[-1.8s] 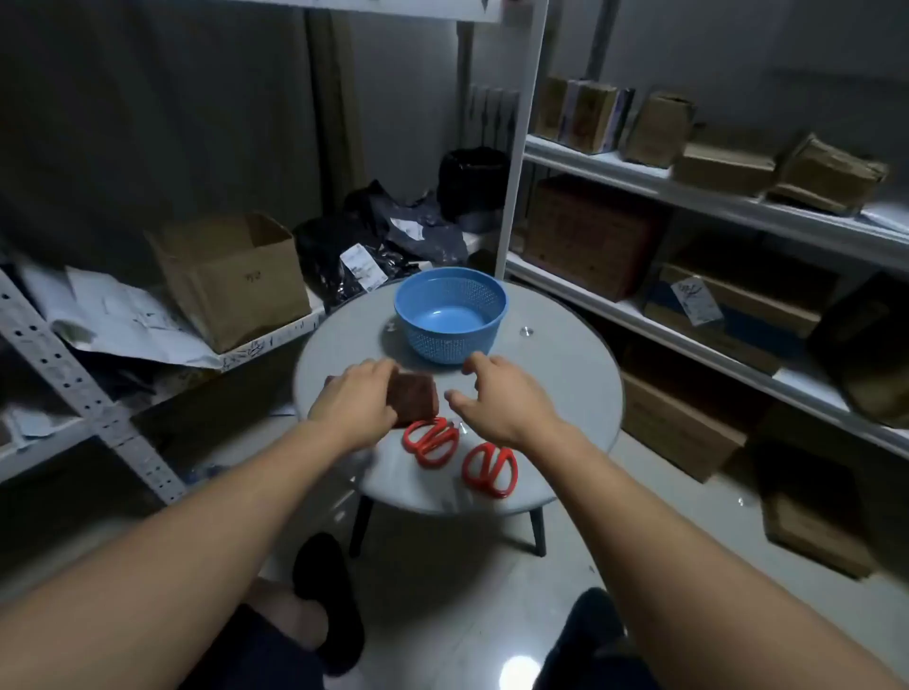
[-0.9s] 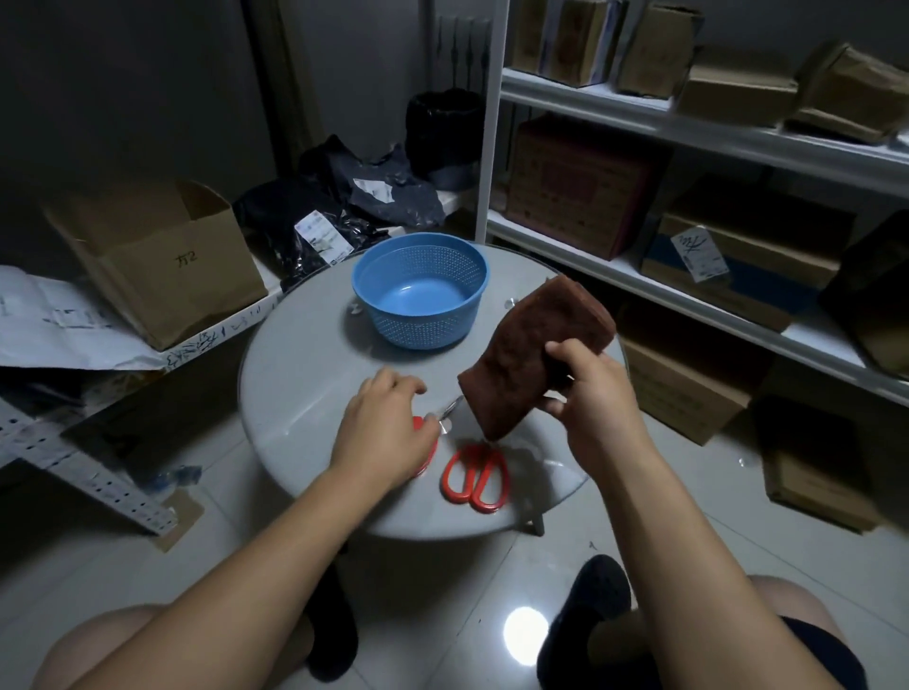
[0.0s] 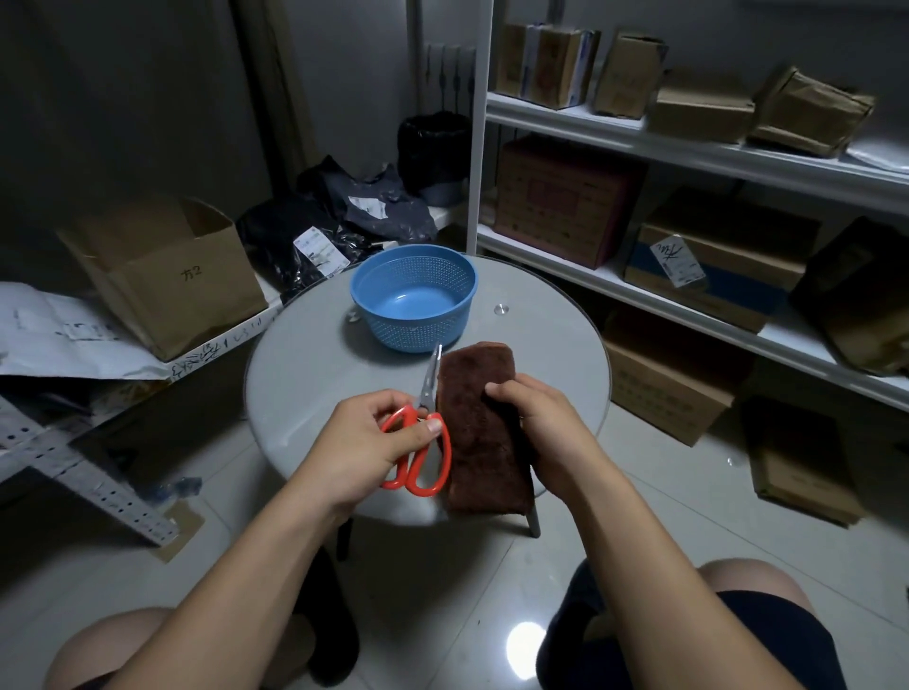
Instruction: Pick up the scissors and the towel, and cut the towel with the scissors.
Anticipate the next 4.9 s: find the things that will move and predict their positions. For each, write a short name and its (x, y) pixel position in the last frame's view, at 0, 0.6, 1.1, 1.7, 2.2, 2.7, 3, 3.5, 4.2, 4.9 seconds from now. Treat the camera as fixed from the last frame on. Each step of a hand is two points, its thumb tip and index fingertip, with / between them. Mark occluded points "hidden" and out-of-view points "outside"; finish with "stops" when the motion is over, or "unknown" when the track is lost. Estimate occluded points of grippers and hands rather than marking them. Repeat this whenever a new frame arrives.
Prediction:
brown towel: (483, 427) (453, 486) (475, 473) (478, 486) (473, 517) (518, 454) (485, 482) (490, 475) (525, 440) (480, 497)
red-handled scissors: (422, 427) (416, 481) (423, 490) (413, 475) (428, 504) (434, 476) (453, 436) (436, 433) (420, 448) (435, 511)
left hand: (439, 427)/(430, 424) (447, 480)/(430, 477) (454, 499)/(442, 490) (444, 480)/(429, 493) (441, 525)/(432, 524) (455, 493)/(396, 490) (435, 473)/(438, 447) (433, 486)/(452, 442) (412, 426)/(424, 451) (448, 478)/(435, 500)
right hand: (487, 392)/(479, 395) (440, 458)/(433, 434) (461, 431)/(446, 423) (475, 455)/(460, 446) (435, 468)/(427, 463) (517, 407)/(515, 413) (474, 440)/(471, 434) (481, 429)/(469, 429) (528, 407)/(516, 411) (455, 452)/(448, 453)

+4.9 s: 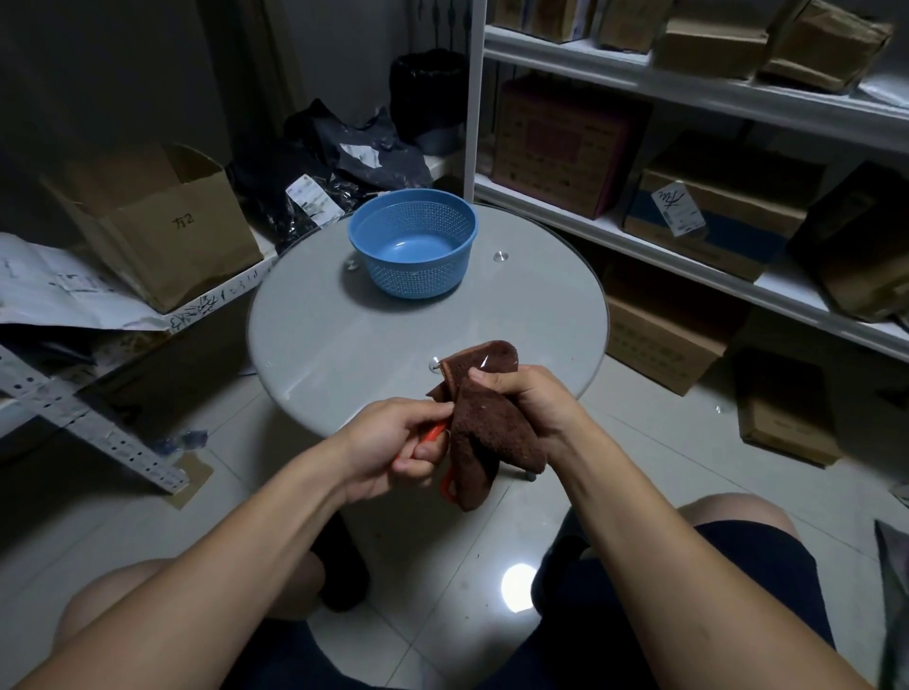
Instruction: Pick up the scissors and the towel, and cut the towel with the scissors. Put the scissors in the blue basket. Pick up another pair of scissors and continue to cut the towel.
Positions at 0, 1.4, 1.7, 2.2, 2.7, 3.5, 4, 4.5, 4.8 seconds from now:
brown towel: (486, 421) (540, 340) (551, 339) stops
red-handled scissors: (442, 438) (441, 369) (440, 348) (463, 322) (442, 233) (423, 283) stops
blue plastic basket: (412, 242) (412, 242) (412, 242) (412, 242) (421, 243) (421, 264) stops
left hand: (453, 409)/(441, 429) (429, 342)/(430, 359) (405, 318)/(442, 349) (429, 283)/(451, 315) (406, 272)/(414, 283) (475, 381)/(443, 386) (450, 407)/(452, 403) (444, 387)/(460, 398) (444, 380)/(452, 388)
right hand: (460, 385)/(452, 390) (557, 330)/(570, 311) (464, 355)/(464, 355) (492, 346)/(490, 336) (475, 246)/(463, 240) (497, 314)/(497, 326) (496, 407)/(507, 430) (478, 404)/(485, 416) (502, 396)/(509, 403)

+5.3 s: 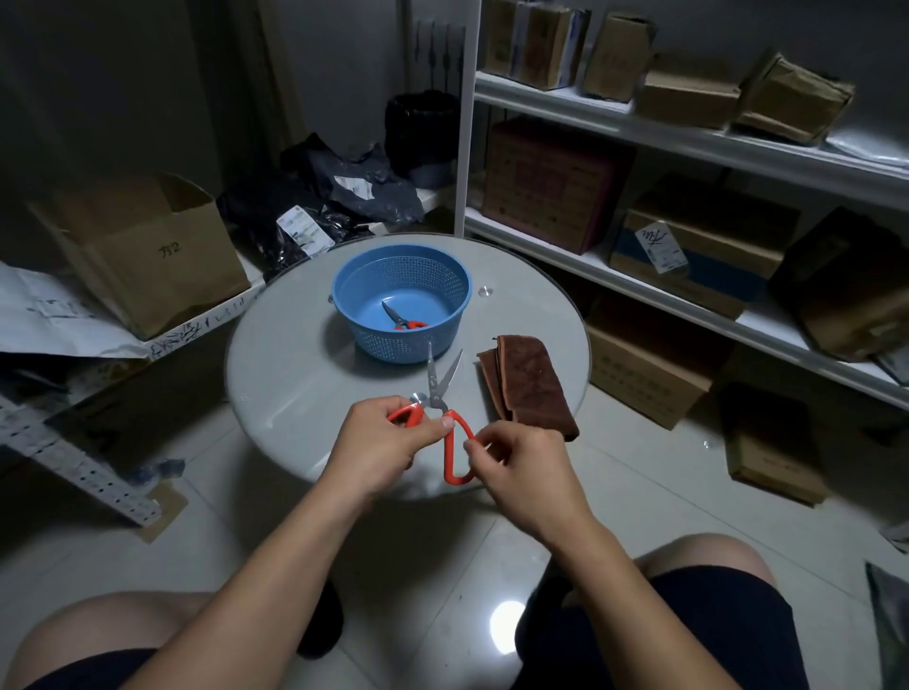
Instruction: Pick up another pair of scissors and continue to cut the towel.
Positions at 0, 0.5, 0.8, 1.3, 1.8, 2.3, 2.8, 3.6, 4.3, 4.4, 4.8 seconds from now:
brown towel: (530, 386) (521, 394) (478, 412) (480, 440) (519, 409) (473, 404) (490, 426) (511, 420) (513, 392) (485, 387) (467, 416)
red-handled scissors: (438, 417) (443, 424) (452, 435) (455, 463) (436, 426) (444, 404) (471, 436) (452, 430) (415, 433) (410, 420) (389, 418)
left hand: (454, 418)/(422, 435) (457, 427)/(400, 435) (468, 442)/(410, 441) (474, 466)/(430, 463) (452, 421)/(405, 437) (447, 459)/(454, 418) (465, 401)/(437, 427) (422, 400)/(391, 442) (384, 401)/(368, 447) (385, 399)/(387, 446) (413, 433)/(416, 462)
right hand: (471, 437)/(474, 449) (533, 417)/(546, 414) (534, 413)/(485, 400) (458, 438)/(449, 425) (521, 395)/(524, 384) (472, 398)/(468, 393) (484, 410)/(478, 400) (524, 396)/(506, 395) (517, 376)/(511, 367) (509, 380)/(493, 366) (500, 388)/(506, 359)

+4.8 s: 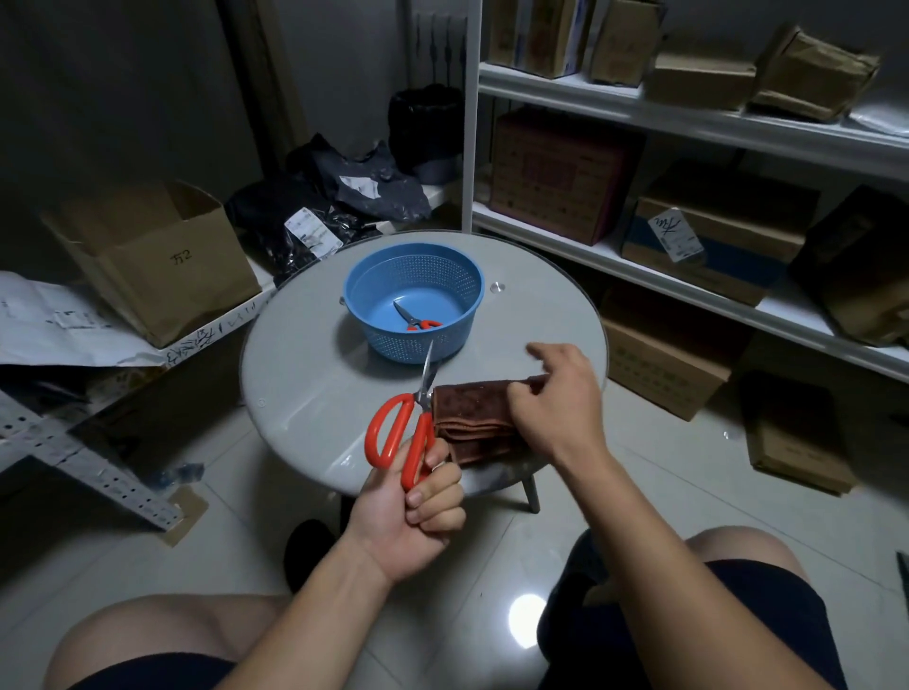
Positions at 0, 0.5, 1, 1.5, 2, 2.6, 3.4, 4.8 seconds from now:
red-handled scissors: (409, 423) (421, 431) (439, 460) (442, 475) (459, 463) (481, 457) (478, 450) (423, 313)
left hand: (431, 436)/(436, 465) (425, 456)/(458, 483) (430, 448)/(431, 469) (445, 457)/(390, 505) (464, 448)/(405, 489) (486, 445)/(438, 480) (481, 432)/(429, 471) (426, 300)/(435, 322)
right hand: (518, 387)/(523, 357) (441, 428)/(434, 427) (456, 457)/(455, 455) (554, 402)/(569, 415) (522, 403)/(534, 423) (484, 416)/(510, 415) (477, 418)/(490, 405) (451, 344)/(448, 351)

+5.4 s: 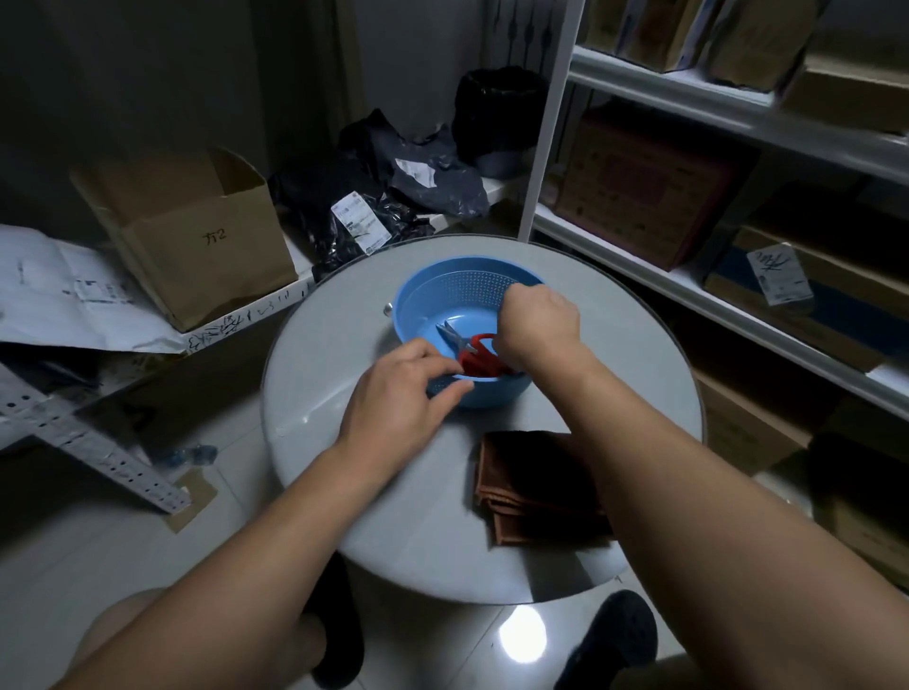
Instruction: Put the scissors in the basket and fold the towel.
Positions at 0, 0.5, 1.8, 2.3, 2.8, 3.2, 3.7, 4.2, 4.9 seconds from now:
brown towel: (540, 487) (540, 487) (532, 481) (509, 515) (502, 506) (502, 505) (491, 523) stops
blue plastic basket: (467, 327) (478, 321) (479, 311) stops
left hand: (470, 382)/(463, 371) (475, 359)/(466, 354) (453, 405)/(473, 403) (435, 493)/(445, 487) (451, 478)/(441, 487) (459, 547)/(435, 554) (444, 574)/(424, 588) (449, 576)/(425, 600) (435, 564)/(423, 549)
right hand: (506, 327)/(512, 312) (552, 339)/(543, 324) (636, 436)/(629, 442) (533, 513)/(537, 501) (469, 420)/(460, 397) (452, 418)/(448, 417) (438, 441)/(436, 440) (445, 465)/(434, 456) (447, 439)/(463, 436)

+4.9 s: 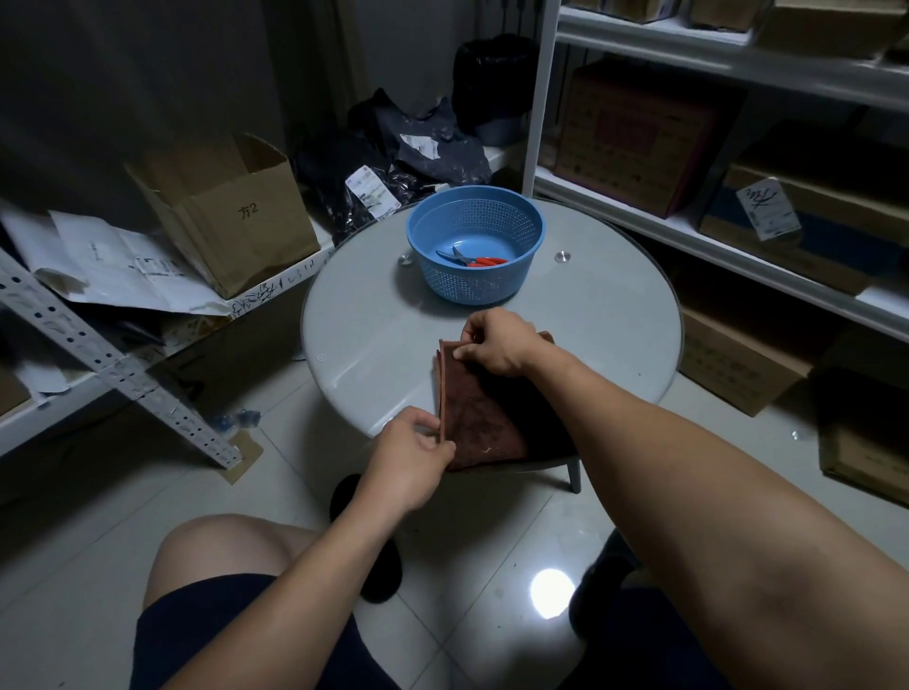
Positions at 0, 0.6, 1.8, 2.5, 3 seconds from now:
brown towel: (498, 407) (500, 398) (461, 398) (465, 405) (447, 390)
left hand: (451, 441)/(441, 431) (496, 423)/(480, 364) (430, 401)/(456, 399) (454, 377)/(471, 358) (438, 368)/(437, 361)
right hand: (456, 354)/(469, 351) (544, 381)/(544, 370) (439, 398)/(449, 395) (469, 444)/(470, 425) (469, 404)/(482, 408)

